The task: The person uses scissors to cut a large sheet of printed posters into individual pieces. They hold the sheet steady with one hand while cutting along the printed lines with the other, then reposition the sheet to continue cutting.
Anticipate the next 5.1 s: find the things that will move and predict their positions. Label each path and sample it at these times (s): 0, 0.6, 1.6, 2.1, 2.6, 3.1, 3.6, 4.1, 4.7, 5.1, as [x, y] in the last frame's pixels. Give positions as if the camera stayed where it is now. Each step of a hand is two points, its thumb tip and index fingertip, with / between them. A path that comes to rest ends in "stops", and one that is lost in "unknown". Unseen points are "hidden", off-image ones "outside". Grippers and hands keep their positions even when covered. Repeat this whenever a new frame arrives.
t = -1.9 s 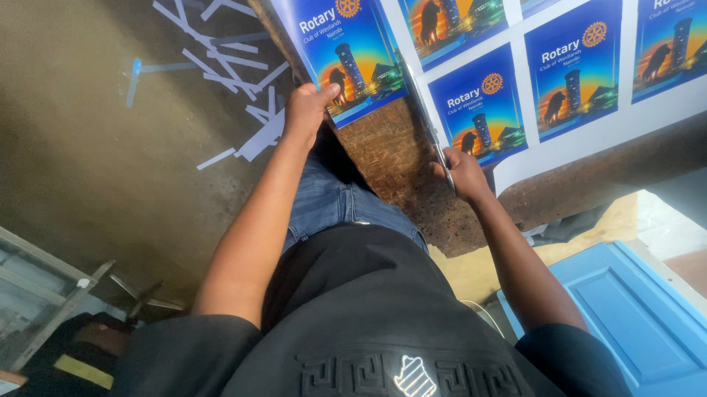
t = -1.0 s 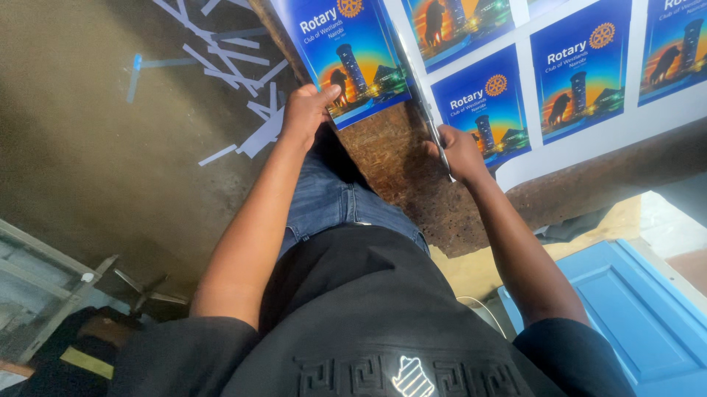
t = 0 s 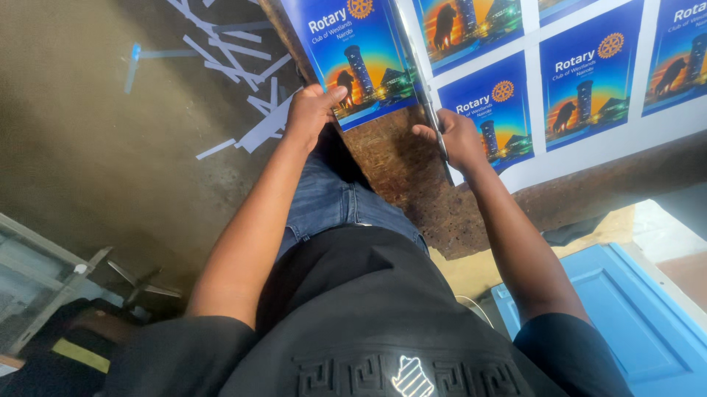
metal scissors: [425, 99] [423, 82] [416, 65] [410, 53] [408, 44] [408, 43] [407, 41] [428, 20] [418, 7] [419, 23]
bunch of blue Rotary posters: [356, 54] [355, 53] [355, 52] [353, 52] [354, 52] [354, 50] [354, 53] [342, 56] outside outside
left hand: [345, 87]/[334, 95] [346, 87]/[336, 95] [344, 89]/[335, 96] [344, 89]/[339, 94] [344, 88]/[333, 100] [344, 89]/[328, 102] [344, 89]/[324, 102] [333, 101]/[322, 108] outside outside
right hand: [411, 128]/[433, 134] [403, 113]/[429, 120] [396, 97]/[424, 103] [389, 81]/[425, 87] [389, 72]/[426, 80] [389, 74]/[426, 81] [386, 70]/[424, 77] [411, 57]/[424, 72] [406, 55]/[422, 72] [405, 60]/[422, 76]

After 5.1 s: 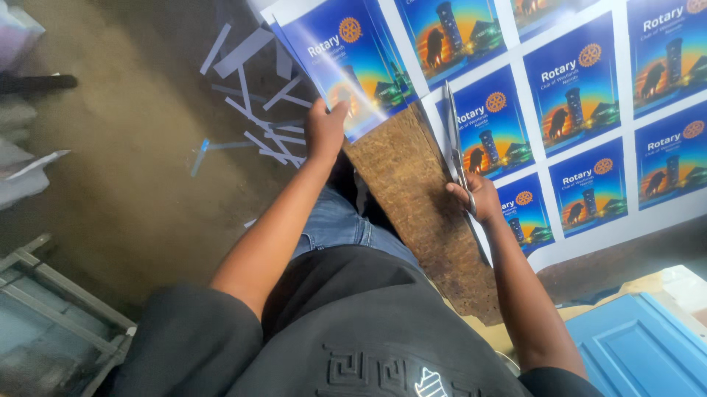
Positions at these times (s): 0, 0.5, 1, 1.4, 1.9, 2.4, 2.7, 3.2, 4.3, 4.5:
metal scissors: [457, 158] [458, 156] [457, 157] [452, 174] [445, 162] [440, 148] [439, 146] [437, 146] [440, 147] [438, 140]
right hand: [448, 182]/[461, 193] [449, 182]/[460, 191] [448, 184]/[460, 193] [447, 204]/[463, 207] [440, 193]/[452, 195] [434, 179]/[448, 179] [431, 175]/[446, 176] [431, 175]/[445, 176] [437, 176]/[449, 178] [432, 170]/[443, 171]

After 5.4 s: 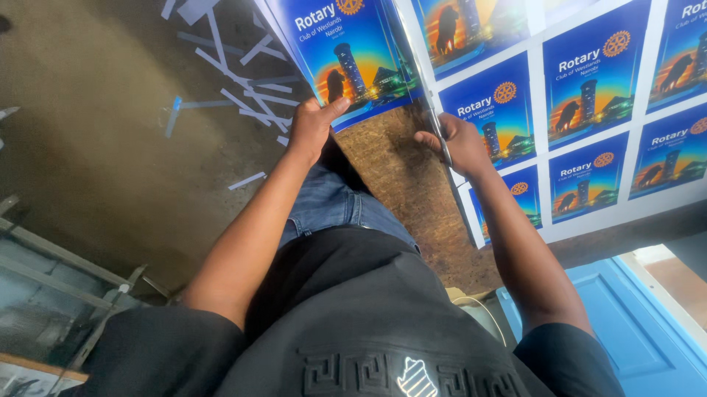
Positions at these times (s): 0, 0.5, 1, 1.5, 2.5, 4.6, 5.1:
metal scissors: [429, 103] [428, 100] [422, 84] [416, 65] [412, 49] [408, 38] [410, 41]
right hand: [412, 135]/[431, 137] [412, 131]/[433, 136] [401, 117]/[427, 123] [397, 100]/[421, 104] [390, 84]/[420, 91] [407, 75]/[420, 86] [408, 75]/[425, 89]

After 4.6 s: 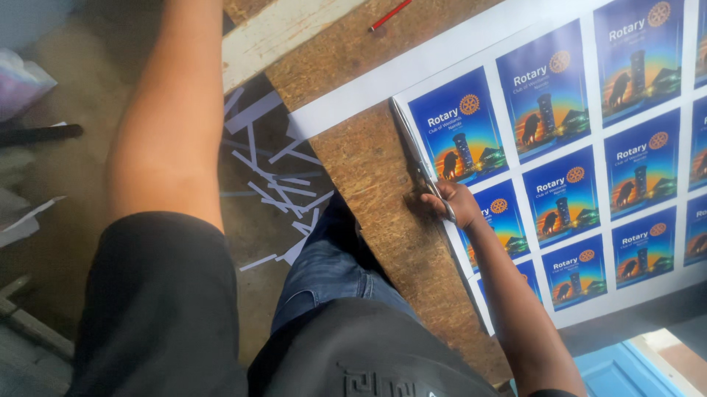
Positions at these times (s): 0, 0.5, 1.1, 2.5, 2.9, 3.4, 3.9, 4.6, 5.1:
metal scissors: [423, 169] [425, 172] [458, 222] [500, 337] [503, 340] stops
large sheet of printed posters: [558, 154] [558, 154] [558, 154] [532, 303] [536, 304] [552, 356] stops
long white paper strip: hidden hidden hidden [377, 201] [380, 206] [367, 243] [340, 278] [351, 289] [351, 289]
right hand: [423, 194]/[433, 202] [425, 196]/[437, 205] [448, 258]/[462, 260] [487, 359]/[499, 359] [489, 363]/[499, 364] [489, 361]/[498, 360] [490, 360]/[499, 361] [492, 363]/[498, 361] [503, 365]/[510, 360]

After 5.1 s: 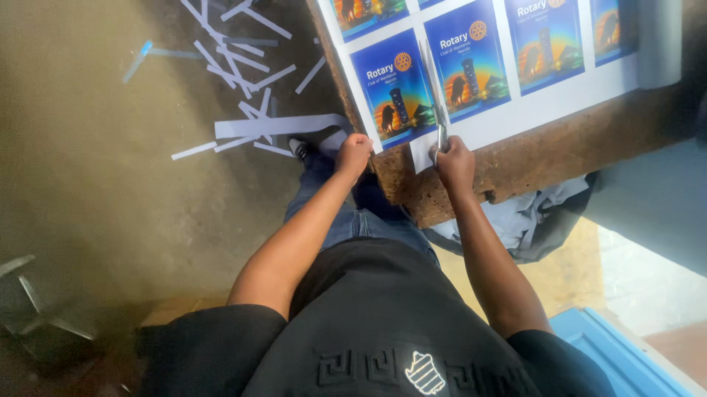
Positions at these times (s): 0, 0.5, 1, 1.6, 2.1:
metal scissors: [440, 112] [422, 188] [402, 190] [397, 189] [397, 189]
left hand: [373, 141]/[370, 141] [376, 147]/[374, 146] [378, 148]/[377, 153] stops
right hand: [434, 148]/[444, 150] [425, 217]/[436, 224] [403, 221]/[413, 224] [393, 218]/[402, 220] [394, 219]/[403, 220]

